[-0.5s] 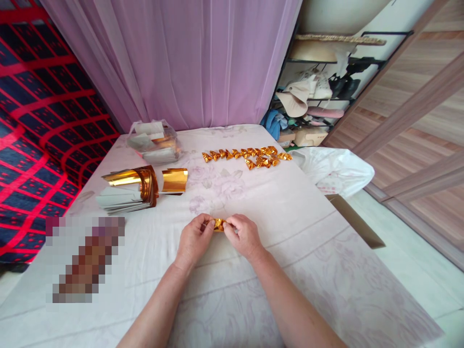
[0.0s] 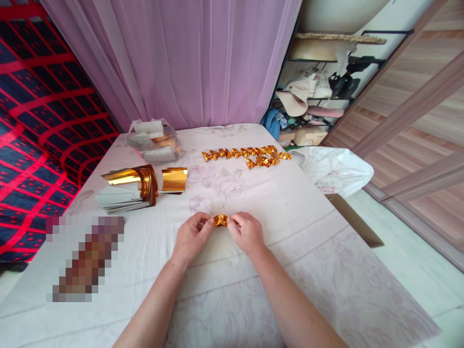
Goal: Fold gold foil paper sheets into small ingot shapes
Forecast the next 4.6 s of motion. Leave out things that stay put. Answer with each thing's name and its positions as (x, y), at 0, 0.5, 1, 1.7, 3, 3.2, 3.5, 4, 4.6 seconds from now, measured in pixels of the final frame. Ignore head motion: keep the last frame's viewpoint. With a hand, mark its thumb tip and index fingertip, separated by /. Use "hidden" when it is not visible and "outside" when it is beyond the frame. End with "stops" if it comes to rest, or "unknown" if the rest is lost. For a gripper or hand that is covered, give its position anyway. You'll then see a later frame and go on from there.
folded gold foil ingot: (220, 220) (216, 222) (218, 217) (238, 170) (239, 164) stops
left hand: (211, 220)/(211, 224) (207, 217)/(208, 222) (205, 215)/(206, 218) (182, 206)/(182, 204) (186, 207)/(185, 204) (186, 207)/(185, 204) (186, 207)/(185, 204) (185, 207)/(185, 205) (175, 206)/(178, 204)
right hand: (231, 219)/(231, 228) (227, 224)/(227, 233) (230, 221)/(231, 231) (244, 177)/(243, 182) (242, 170)/(243, 173) (241, 170)/(242, 173) (241, 170)/(242, 173) (239, 169)/(241, 174) (213, 179)/(214, 181)

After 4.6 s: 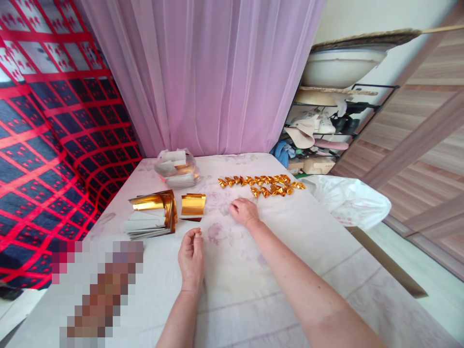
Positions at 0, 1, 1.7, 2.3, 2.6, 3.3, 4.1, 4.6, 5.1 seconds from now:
gold foil sheet with white back: (193, 206) (213, 213) (217, 226) (215, 225) (215, 225) (215, 224) (222, 235) (231, 242) (238, 252)
left hand: (198, 234)/(199, 231) (196, 235)/(195, 229) (213, 238)/(212, 231) (211, 238)/(210, 230) (211, 238)/(210, 230) (211, 237)/(210, 230) (222, 245)/(227, 242) (224, 249)/(229, 246) (218, 248)/(223, 245)
right hand: (231, 206)/(231, 207) (224, 226)/(220, 227) (245, 216)/(242, 209) (247, 201)/(250, 196) (247, 200)/(252, 197) (248, 202)/(253, 201) (252, 244)/(244, 223) (252, 250)/(245, 250) (264, 267)/(252, 266)

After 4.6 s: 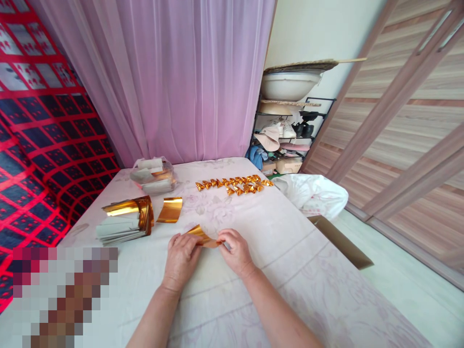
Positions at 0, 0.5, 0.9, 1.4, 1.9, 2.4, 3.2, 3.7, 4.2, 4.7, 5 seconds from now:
gold foil sheet with white back: (204, 238) (210, 246) (223, 253) (221, 256) (214, 259) (221, 253) (219, 257) (216, 278) (215, 279) (216, 274) (216, 272)
left hand: (197, 245)/(202, 242) (192, 245)/(197, 242) (198, 251)/(200, 247) (195, 257)/(192, 256) (189, 249)/(186, 242) (217, 273)/(219, 260) (218, 275)/(225, 264) (213, 302)/(226, 294) (211, 296)/(211, 276) (223, 306)/(222, 278) (223, 304)/(220, 276)
right hand: (222, 243)/(215, 243) (232, 255)/(221, 255) (238, 258)/(233, 255) (236, 258)/(231, 255) (234, 261)/(238, 238) (234, 260)/(230, 258) (235, 270)/(224, 268) (232, 275)/(228, 280) (223, 267)/(223, 273) (225, 262)/(220, 256) (228, 261)/(223, 256)

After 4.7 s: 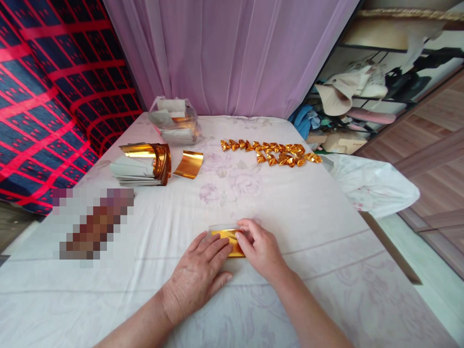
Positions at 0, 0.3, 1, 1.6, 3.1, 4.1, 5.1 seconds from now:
gold foil sheet with white back: (228, 242) (228, 240) (228, 238) (227, 240) (218, 248) stops
left hand: (230, 273)/(234, 248) (230, 272)/(232, 245) (228, 270)/(231, 243) (228, 269)/(232, 242) (207, 238)/(205, 242) stops
right hand: (240, 233)/(235, 225) (243, 233)/(239, 226) (243, 229)/(236, 222) (238, 229)/(236, 228) (234, 236)/(232, 238) (236, 238)/(234, 242) (236, 236)/(235, 242)

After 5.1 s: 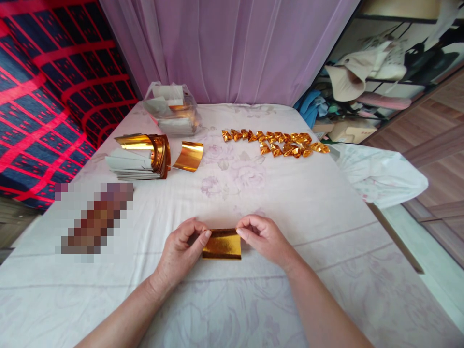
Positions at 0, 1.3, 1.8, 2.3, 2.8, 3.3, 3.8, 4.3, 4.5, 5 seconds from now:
gold foil sheet with white back: (222, 244) (227, 238) (231, 232) stops
left hand: (209, 232)/(206, 239) (212, 226)/(211, 230) (218, 220)/(216, 220) (222, 228)/(226, 223) (225, 231)/(226, 223) stops
right hand: (239, 230)/(239, 235) (243, 226)/(242, 231) (247, 222)/(248, 228) (248, 222)/(245, 224) (247, 222)/(245, 223) (245, 228)/(245, 219) (237, 238)/(236, 246) (241, 242)/(242, 250) (236, 238)/(243, 249) (238, 243)/(244, 250)

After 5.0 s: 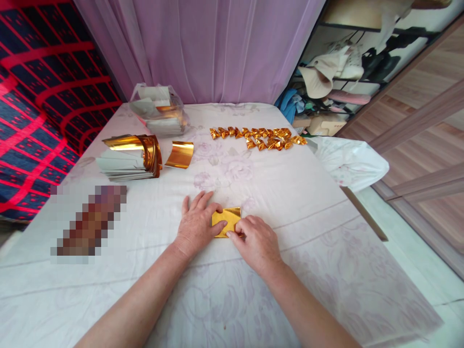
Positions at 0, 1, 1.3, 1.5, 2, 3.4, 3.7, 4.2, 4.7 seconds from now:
left hand: (222, 222)/(220, 213) (222, 222)/(220, 213) (222, 222)/(220, 213) (225, 230)/(221, 213) (225, 233)/(220, 213) (212, 235)/(220, 214) (214, 234)/(220, 214) (212, 234)/(220, 214) (225, 258)/(226, 237)
right hand: (232, 231)/(238, 236) (246, 227)/(242, 229) (239, 229)/(236, 233) (238, 229)/(236, 233) (239, 229)/(237, 234) (237, 233)/(228, 228) (228, 256)/(220, 236) (242, 263)/(234, 237) (238, 260)/(234, 235)

